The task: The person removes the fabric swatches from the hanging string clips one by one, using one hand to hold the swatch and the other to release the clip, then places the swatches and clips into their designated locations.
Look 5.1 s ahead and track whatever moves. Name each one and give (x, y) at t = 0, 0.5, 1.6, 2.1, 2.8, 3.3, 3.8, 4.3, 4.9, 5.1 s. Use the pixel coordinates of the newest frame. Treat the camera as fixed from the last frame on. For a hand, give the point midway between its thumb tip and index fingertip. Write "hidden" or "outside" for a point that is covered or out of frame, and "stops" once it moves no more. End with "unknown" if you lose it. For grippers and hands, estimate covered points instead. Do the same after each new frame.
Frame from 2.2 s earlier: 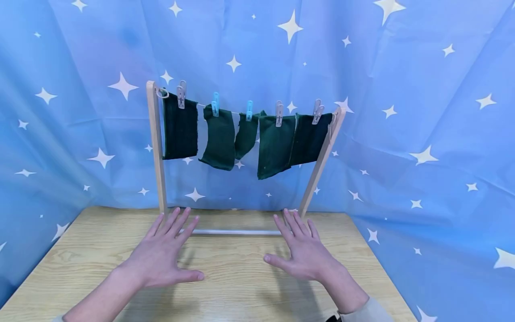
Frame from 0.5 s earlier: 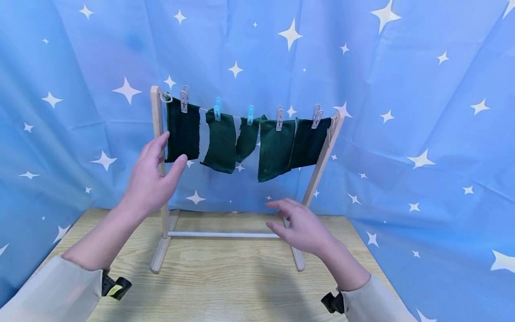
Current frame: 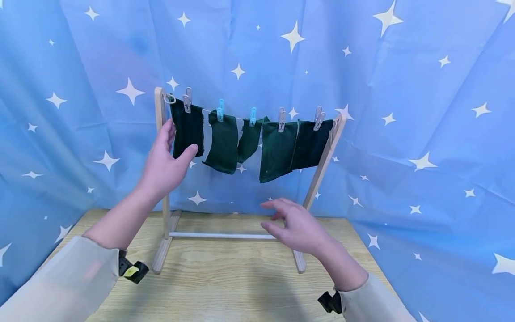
dark green fabric swatch: (188, 129) (193, 132) (188, 143) (185, 146) (187, 146) (187, 144) (187, 141) (182, 148) (180, 154) (178, 155)
gray clothespin: (188, 99) (188, 99) (188, 99) (188, 99) (183, 105) (184, 103) (187, 103) (211, 84) (281, 116) (302, 129)
left hand: (188, 129) (186, 125) (185, 133) (183, 135) (185, 134) (184, 121) (184, 120) (178, 118) (175, 124) (173, 126)
right hand: (267, 217) (258, 209) (199, 98) (186, 92) (185, 96) (187, 97) (193, 96) (222, 80) (295, 117) (316, 130)

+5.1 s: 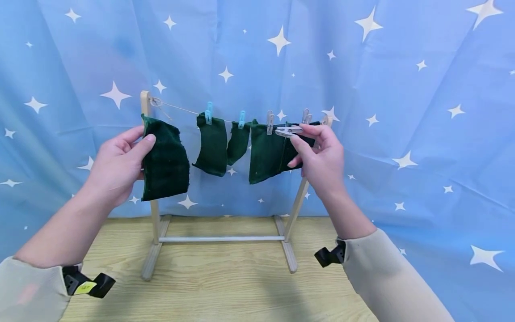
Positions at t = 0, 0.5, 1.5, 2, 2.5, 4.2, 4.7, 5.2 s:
dark green fabric swatch: (166, 159) (156, 167) (121, 203) (111, 219) (115, 224) (92, 256) (92, 248) (93, 248)
gray clothespin: (289, 131) (316, 165) (331, 214) (325, 231) (320, 243) (314, 240) stops
left hand: (160, 130) (148, 135) (110, 174) (102, 193) (107, 199) (97, 230) (94, 226) (90, 238)
right hand: (302, 132) (328, 165) (340, 214) (333, 232) (329, 244) (324, 244) stops

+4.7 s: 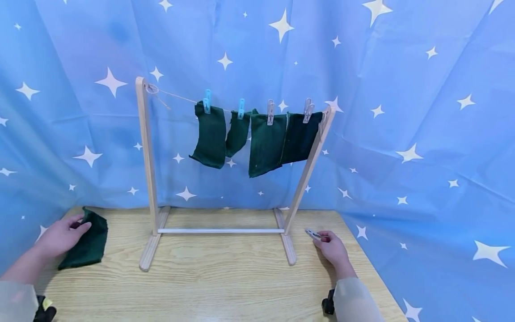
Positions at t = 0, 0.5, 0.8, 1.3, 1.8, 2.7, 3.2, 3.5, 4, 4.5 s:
left hand: (91, 218) (87, 230) (94, 247) (92, 251) (91, 252) (93, 250) (96, 240) (112, 220) (144, 197) (179, 167)
right hand: (324, 238) (323, 237) (323, 237) (323, 237) (324, 236) (324, 237) (332, 228) (335, 209) (318, 185) (291, 157)

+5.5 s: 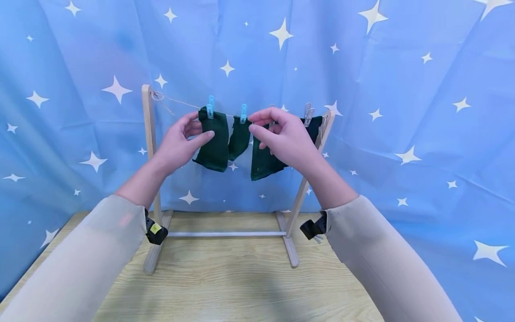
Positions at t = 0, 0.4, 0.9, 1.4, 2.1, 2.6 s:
green fabric swatch: (213, 140) (212, 141) (211, 144) (210, 148) (205, 150) (204, 158)
turquoise clothespin: (210, 106) (210, 106) (210, 109) (209, 112) (213, 112) (232, 101)
left hand: (212, 122) (215, 127) (216, 129) (216, 132) (214, 132) (215, 137)
right hand: (256, 123) (236, 102) (217, 95) (212, 99) (217, 105) (244, 95)

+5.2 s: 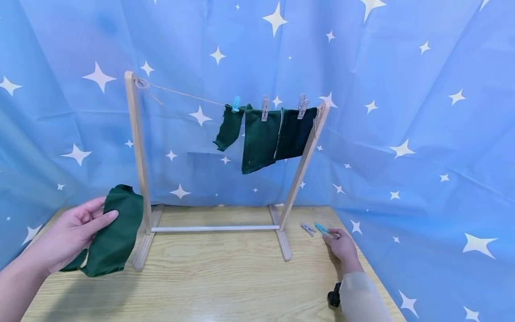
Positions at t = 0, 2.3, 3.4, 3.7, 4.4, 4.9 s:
green fabric swatch: (115, 231) (109, 244) (109, 245) (108, 249) stops
left hand: (121, 205) (121, 249) (115, 251) (121, 243) (157, 206) (200, 172)
right hand: (334, 233) (334, 233) (335, 233) (335, 233) (334, 206) (309, 169)

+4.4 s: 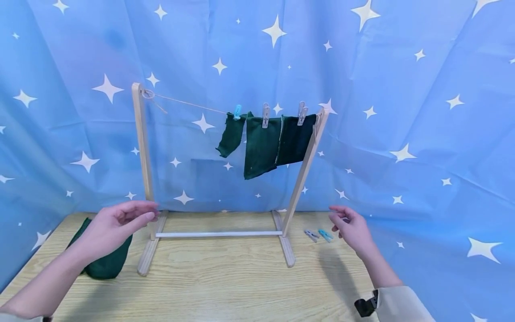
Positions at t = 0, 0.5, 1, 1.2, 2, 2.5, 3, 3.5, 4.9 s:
small green fabric swatch: (232, 135) (232, 135) (232, 135) (232, 135) (231, 136) (233, 139) (232, 139) (232, 141) (189, 217)
turquoise clothespin: (237, 112) (237, 112) (237, 112) (237, 112) (237, 112) (239, 113) (242, 113) (253, 110) (316, 220)
left hand: (161, 211) (202, 177) (217, 154) (220, 146) (238, 123) (242, 125) (242, 128) (240, 129) (200, 200)
right hand: (336, 211) (309, 173) (281, 144) (272, 134) (242, 107) (241, 108) (253, 106) (266, 106) (327, 219)

